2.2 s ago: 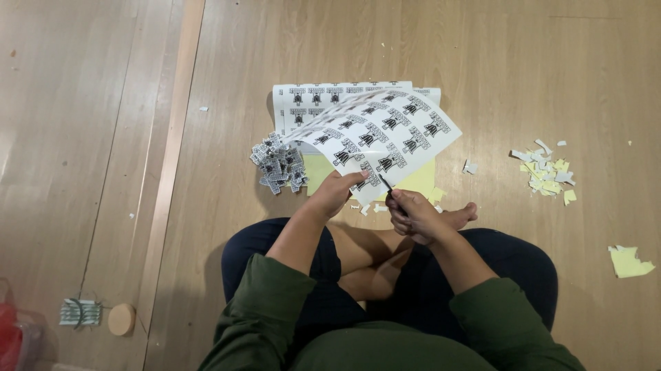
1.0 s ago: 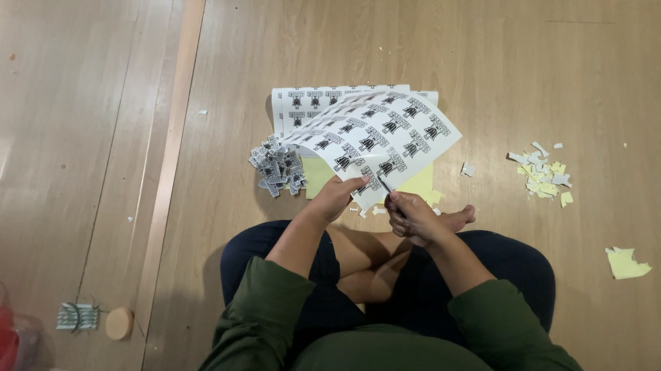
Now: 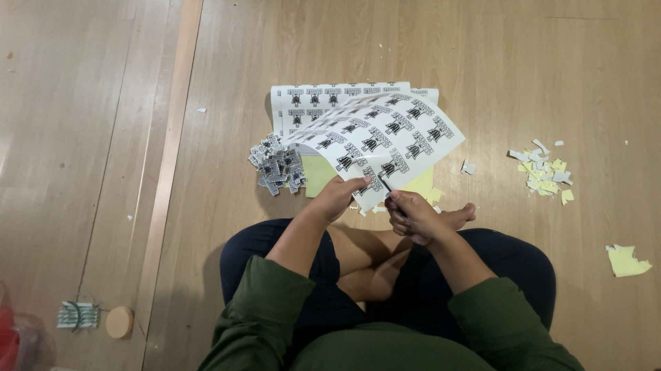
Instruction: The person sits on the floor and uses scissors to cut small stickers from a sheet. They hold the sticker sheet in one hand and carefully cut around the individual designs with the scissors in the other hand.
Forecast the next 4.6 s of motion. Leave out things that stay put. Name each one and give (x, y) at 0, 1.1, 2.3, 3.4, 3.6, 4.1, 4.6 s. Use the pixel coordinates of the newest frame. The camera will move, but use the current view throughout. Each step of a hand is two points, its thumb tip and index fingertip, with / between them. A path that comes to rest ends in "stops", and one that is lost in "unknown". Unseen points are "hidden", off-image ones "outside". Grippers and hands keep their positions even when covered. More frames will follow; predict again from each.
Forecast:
white printed sticker sheet: (380, 138) (382, 139) (387, 141) (396, 147) (394, 151) (397, 134) (394, 130)
left hand: (356, 190)/(359, 186) (359, 192)/(361, 189) (363, 190)/(364, 188) (369, 198)/(372, 194) (370, 202)/(373, 198) (365, 163)/(373, 163) (366, 164)/(374, 166)
right hand: (392, 189)/(394, 206) (393, 188)/(393, 205) (395, 185)/(399, 212) (402, 188)/(409, 223) (402, 187)/(407, 221) (400, 190)/(399, 212) (397, 190)/(396, 210)

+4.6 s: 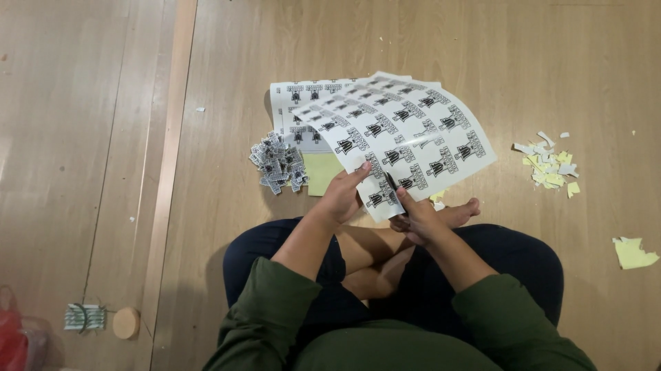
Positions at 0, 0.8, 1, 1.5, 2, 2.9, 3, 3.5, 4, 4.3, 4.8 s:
white printed sticker sheet: (398, 128) (392, 131) (391, 141) (357, 104) (362, 98) (382, 119) (382, 126) (381, 122) (382, 124) stops
left hand: (369, 163)/(378, 165) (372, 174)/(374, 171) (353, 151)/(346, 145) (344, 162)/(344, 157) (353, 163)/(355, 155) (358, 157)/(361, 151) (354, 160)/(359, 155) stops
right hand: (401, 188)/(400, 208) (402, 189)/(403, 206) (400, 189)/(400, 205) (393, 175)/(407, 212) (394, 182)/(391, 199) (394, 186)/(384, 202) (394, 185)/(382, 201) (396, 186)/(385, 203) (392, 185)/(383, 204) stops

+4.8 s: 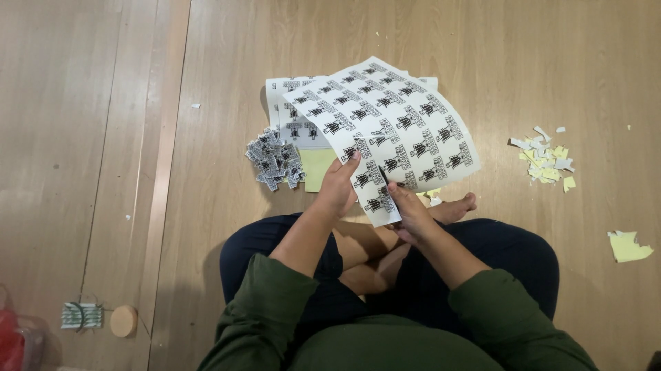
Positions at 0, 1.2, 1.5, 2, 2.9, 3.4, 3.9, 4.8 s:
white printed sticker sheet: (383, 121) (394, 133) (389, 124) (378, 132) (384, 127) (382, 127) (390, 131) (384, 129)
left hand: (354, 155)/(360, 153) (354, 150)/(362, 148) (358, 153)/(363, 154) (362, 161)/(368, 169) (369, 159)/(369, 161) (364, 168)/(367, 167) (366, 158)/(376, 162) (363, 161)/(369, 164)
right hand: (387, 180)/(378, 197) (395, 176)/(391, 202) (392, 171)/(380, 195) (394, 178)/(387, 208) (397, 173)/(382, 187) stops

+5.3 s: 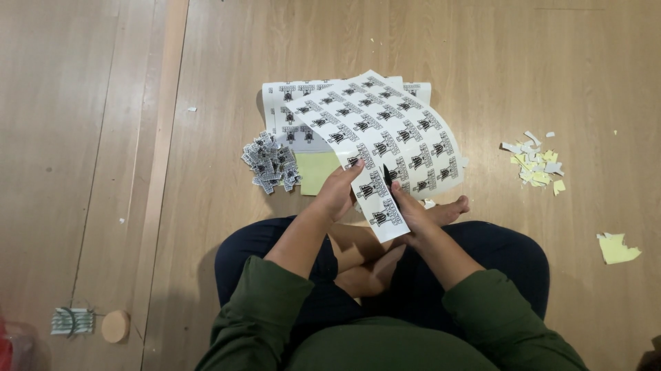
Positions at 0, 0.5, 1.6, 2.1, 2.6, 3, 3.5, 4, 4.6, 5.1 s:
white printed sticker sheet: (378, 127) (381, 132) (380, 127) (384, 129) (361, 115) (336, 111) (368, 119) (343, 113) stops
small black scissors: (388, 178) (388, 177) (385, 174) (383, 172) (404, 169) (422, 166) (447, 162) (447, 155) stops
left hand: (361, 161)/(367, 164) (349, 166)/(353, 170) (361, 154)/(365, 159) (350, 156)/(354, 160) (337, 153)/(344, 157) (347, 157)/(357, 154) (338, 147)/(360, 143) (348, 147)/(350, 163) (343, 161)/(351, 167) (352, 145)/(360, 156)
right hand: (392, 176)/(377, 187) (393, 177)/(377, 186) (387, 173)/(370, 178) (391, 177)/(375, 182) (399, 172)/(384, 191) (407, 169)/(406, 178) (413, 166)/(428, 171) (421, 162)/(429, 163) (425, 159)/(432, 164) (440, 159)/(433, 167)

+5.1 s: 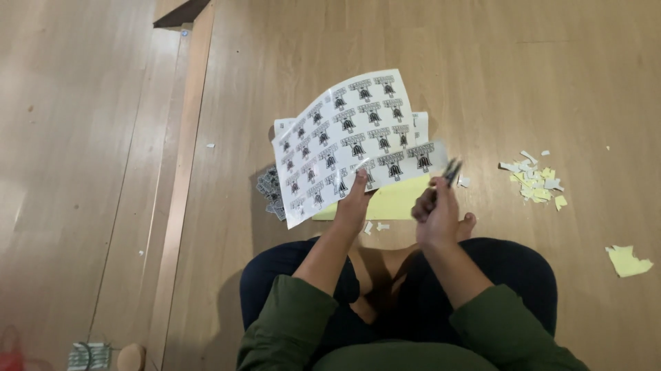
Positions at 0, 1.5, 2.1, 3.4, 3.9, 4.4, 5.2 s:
white printed sticker sheet: (345, 142) (337, 144) (340, 145) (341, 148) (342, 147) (351, 146) (360, 147)
small black scissors: (449, 175) (387, 198) (388, 198) (390, 197) (391, 196) (393, 195) (396, 194)
left hand: (358, 169)/(365, 179) (380, 199)/(374, 187) (378, 199)/(371, 188) (374, 201)/(368, 191) (378, 198)/(371, 192) (375, 203)/(370, 196) (371, 207)/(371, 204)
right hand: (440, 177)/(434, 185) (390, 201)/(383, 207) (391, 200)/(384, 207) (392, 199)/(386, 206) (391, 199)/(387, 207) (394, 198)/(388, 206) (397, 199)/(392, 208)

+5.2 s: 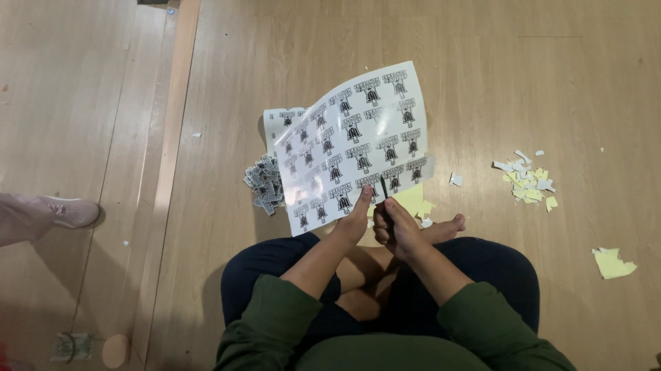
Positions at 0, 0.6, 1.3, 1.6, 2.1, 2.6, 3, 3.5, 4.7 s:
white printed sticker sheet: (351, 145) (352, 147) (354, 148) (354, 148) (353, 149) (352, 142) (362, 145) (342, 154) (360, 163)
small black scissors: (386, 195) (387, 194) (388, 195) (388, 194) (386, 193) (435, 178) (406, 193) (397, 197) (423, 182)
strip of two stickers: hidden hidden hidden hidden hidden (391, 195) (392, 190) (384, 182) (381, 192)
left hand: (361, 208)/(361, 203) (366, 210)/(362, 204) (366, 209)/(366, 204) (366, 212)/(366, 207) (384, 169)/(392, 187) (354, 175)/(351, 178) (353, 182)/(341, 176) (346, 176)/(344, 182) (354, 176)/(364, 191)
right hand: (387, 199)/(382, 208) (388, 199)/(386, 211) (389, 200)/(390, 211) (389, 199)/(391, 211) (389, 197)/(389, 208) (437, 173)/(426, 176) (393, 202)/(402, 199) (393, 202)/(401, 198) (391, 194)/(411, 193)

